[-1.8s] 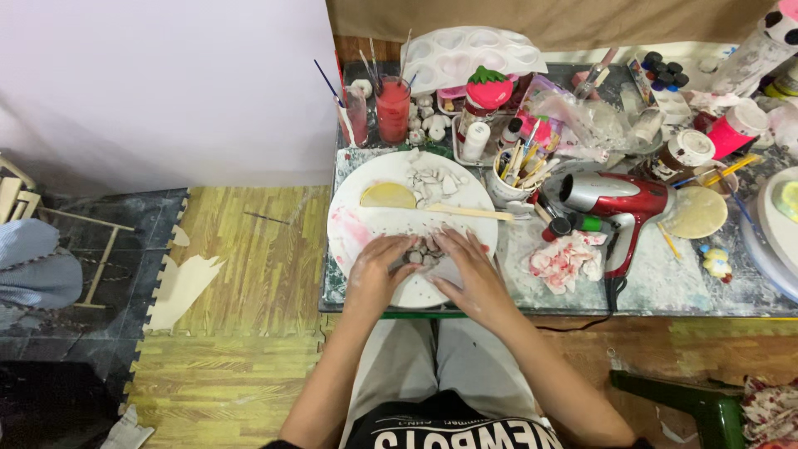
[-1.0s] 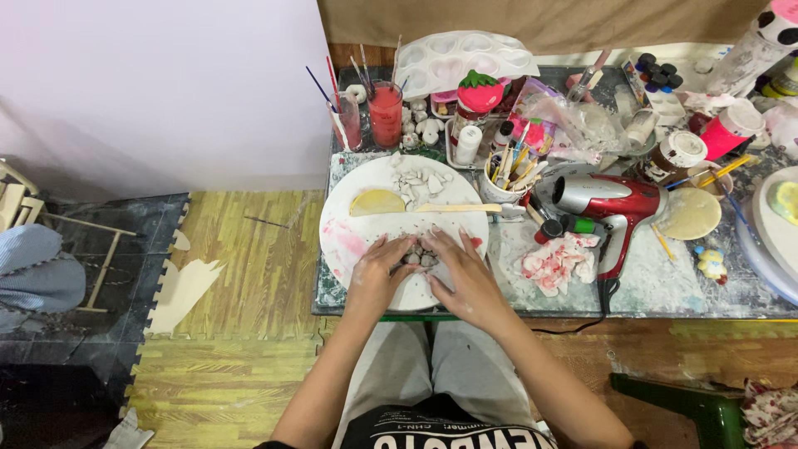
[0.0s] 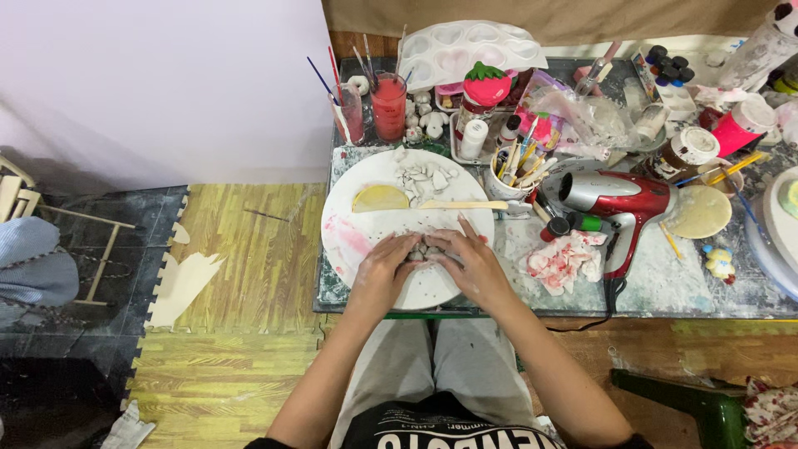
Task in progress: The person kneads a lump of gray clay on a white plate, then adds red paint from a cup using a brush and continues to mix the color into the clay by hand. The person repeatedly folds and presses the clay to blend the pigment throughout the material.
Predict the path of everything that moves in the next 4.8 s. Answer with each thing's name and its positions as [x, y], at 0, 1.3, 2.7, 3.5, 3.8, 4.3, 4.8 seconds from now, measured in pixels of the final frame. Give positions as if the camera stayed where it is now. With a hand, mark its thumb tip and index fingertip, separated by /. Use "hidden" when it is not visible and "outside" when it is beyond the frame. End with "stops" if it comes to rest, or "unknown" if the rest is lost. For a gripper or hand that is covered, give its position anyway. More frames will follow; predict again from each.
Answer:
left hand: [416, 264]/[419, 235] [417, 264]/[419, 235] [417, 267]/[421, 235] [416, 269]/[423, 238] [420, 268]/[425, 233] [430, 265]/[435, 235] [428, 268]/[433, 240]

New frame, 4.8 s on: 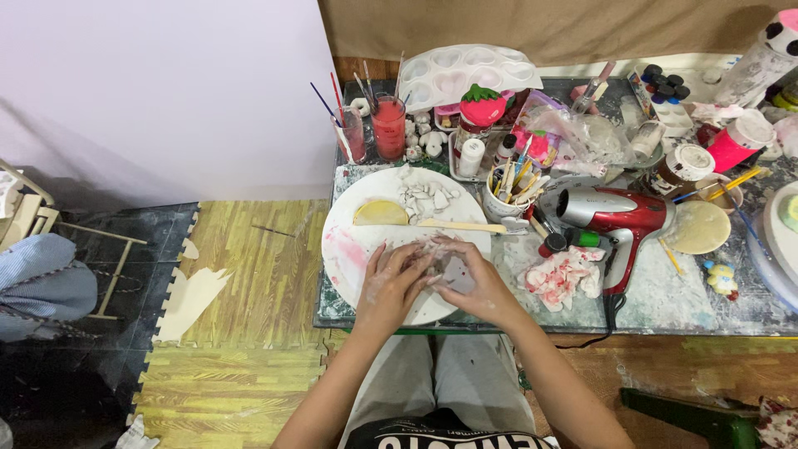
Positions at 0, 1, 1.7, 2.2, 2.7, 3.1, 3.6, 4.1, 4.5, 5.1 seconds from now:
gray clay lumps with red tint: [431, 268] [429, 271] [424, 274] [418, 271] [413, 267] [416, 267] [420, 267] [428, 269] stops
left hand: [426, 283]/[430, 256] [430, 282]/[426, 262] [431, 295]/[387, 238] [381, 277]/[342, 236] [375, 267]/[344, 234] [366, 267]/[331, 241] [410, 270]/[413, 248] [423, 280]/[424, 256] stops
right hand: [438, 288]/[443, 250] [445, 291]/[434, 269] [433, 256]/[423, 222] [386, 255]/[382, 217] [416, 219]/[402, 194] [376, 262]/[371, 221] [449, 205]/[434, 192] [442, 293]/[448, 249] [445, 289]/[452, 245] [443, 284]/[443, 254]

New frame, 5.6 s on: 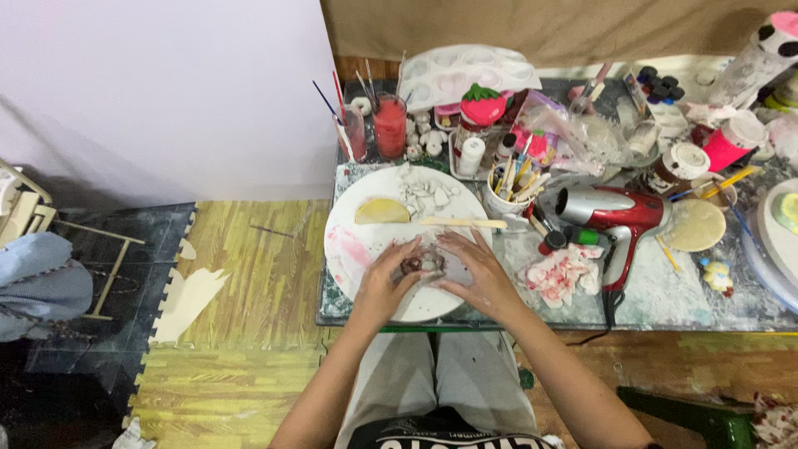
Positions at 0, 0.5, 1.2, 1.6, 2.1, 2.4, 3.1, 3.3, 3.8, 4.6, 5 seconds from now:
gray clay lumps with red tint: [423, 264] [409, 264] hidden hidden [405, 266] [413, 273] [423, 269] stops
left hand: [423, 275]/[421, 237] [378, 254]/[366, 223] [379, 254]/[362, 222] [376, 254]/[357, 222] [374, 255]/[355, 224] [380, 256]/[368, 226] [427, 287]/[417, 245] [428, 291]/[416, 243] [434, 287]/[425, 238] [432, 283]/[429, 237] [431, 280]/[427, 238]
right hand: [439, 284]/[441, 242] [402, 263]/[401, 230] [390, 247]/[390, 210] [398, 246]/[385, 209] [408, 254]/[391, 227] [419, 235]/[409, 209] [445, 239]/[422, 224] [456, 241]/[443, 219] [449, 297]/[449, 256] [454, 286]/[450, 249] [442, 284]/[441, 238]

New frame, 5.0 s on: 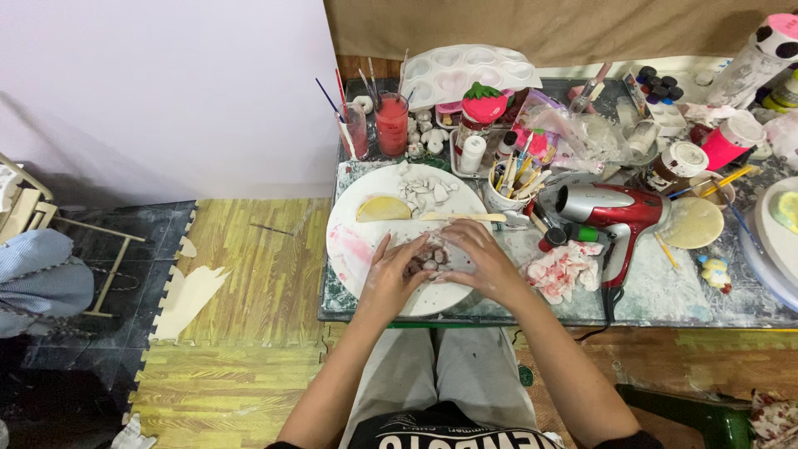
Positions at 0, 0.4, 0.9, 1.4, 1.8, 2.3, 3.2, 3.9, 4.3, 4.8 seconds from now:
gray clay lumps with red tint: [428, 262] [426, 263] [412, 264] [414, 261] [427, 258] [429, 251] [416, 259] [399, 254] [399, 255] hidden
left hand: [431, 277]/[427, 234] [409, 251]/[407, 223] [364, 248]/[357, 222] [364, 246]/[362, 221] [392, 219]/[398, 196] [411, 244]/[427, 197] [387, 244]/[379, 212] [374, 236]/[356, 211] [359, 236]/[349, 206] [334, 229]/[332, 205]
right hand: [442, 281]/[441, 235] [431, 280]/[431, 231] [405, 266]/[395, 234] [414, 258]/[398, 233] [441, 223]/[426, 213] [444, 229]/[432, 212] [422, 230]/[392, 241] [397, 218]/[367, 216] [398, 220]/[371, 211] [385, 251]/[381, 227]

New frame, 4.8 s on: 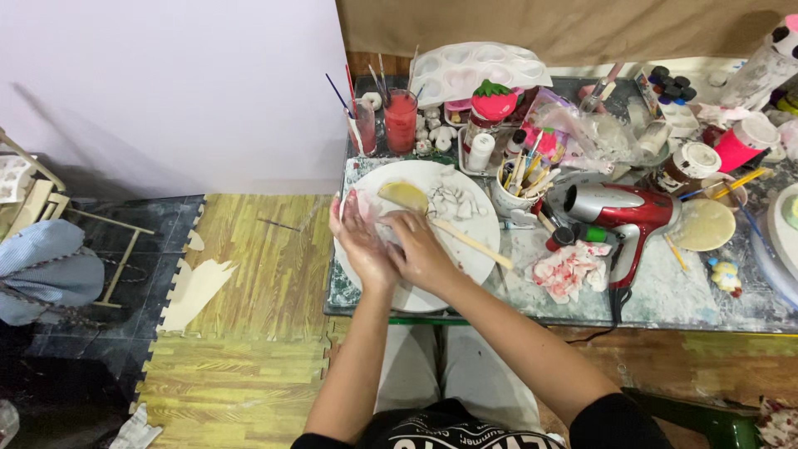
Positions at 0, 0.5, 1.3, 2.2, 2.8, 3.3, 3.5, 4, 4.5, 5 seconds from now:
gray clay lumps with red tint: hidden hidden [414, 257] [435, 241] [426, 250] [419, 257] [420, 257] [423, 257] [426, 257] [415, 263]
left hand: [338, 221]/[337, 198] [358, 223]/[364, 198] [370, 227]/[366, 201] [412, 209]/[409, 184] [409, 233]/[397, 188] [349, 231]/[354, 197] [350, 233]/[362, 200] [338, 250]/[336, 225] [390, 218]/[409, 200] [359, 233]/[372, 209]
right hand: [389, 244]/[384, 220] [406, 245]/[397, 221] [413, 240]/[403, 217] [451, 204]/[423, 196] [434, 210]/[424, 189] [410, 227]/[398, 212] [401, 235]/[394, 219] [406, 255]/[389, 229] [444, 232]/[434, 213] [415, 273]/[407, 246]

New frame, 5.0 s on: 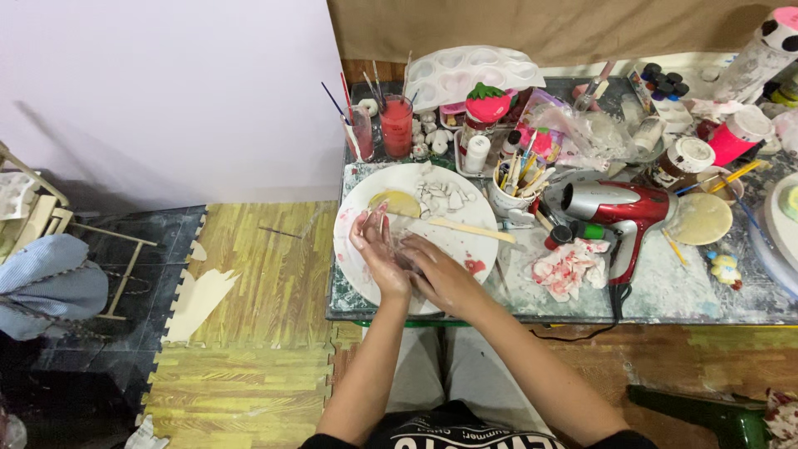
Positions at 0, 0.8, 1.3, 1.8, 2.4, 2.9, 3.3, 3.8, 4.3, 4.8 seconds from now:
left hand: [355, 238]/[368, 213] [363, 236]/[378, 215] [369, 236]/[386, 216] [366, 236]/[380, 216] [363, 238]/[373, 216] [365, 239]/[375, 218] [366, 238]/[374, 217] [351, 252]/[343, 232] [352, 250]/[342, 231] [364, 240]/[371, 214]
right hand: [412, 276]/[404, 250] [413, 273]/[406, 252] [409, 278]/[407, 245] [411, 281]/[409, 254] [416, 282]/[410, 258] [415, 265]/[409, 248] [423, 258]/[419, 245] [399, 247]/[392, 223] [396, 239]/[383, 209] [430, 228]/[418, 208]

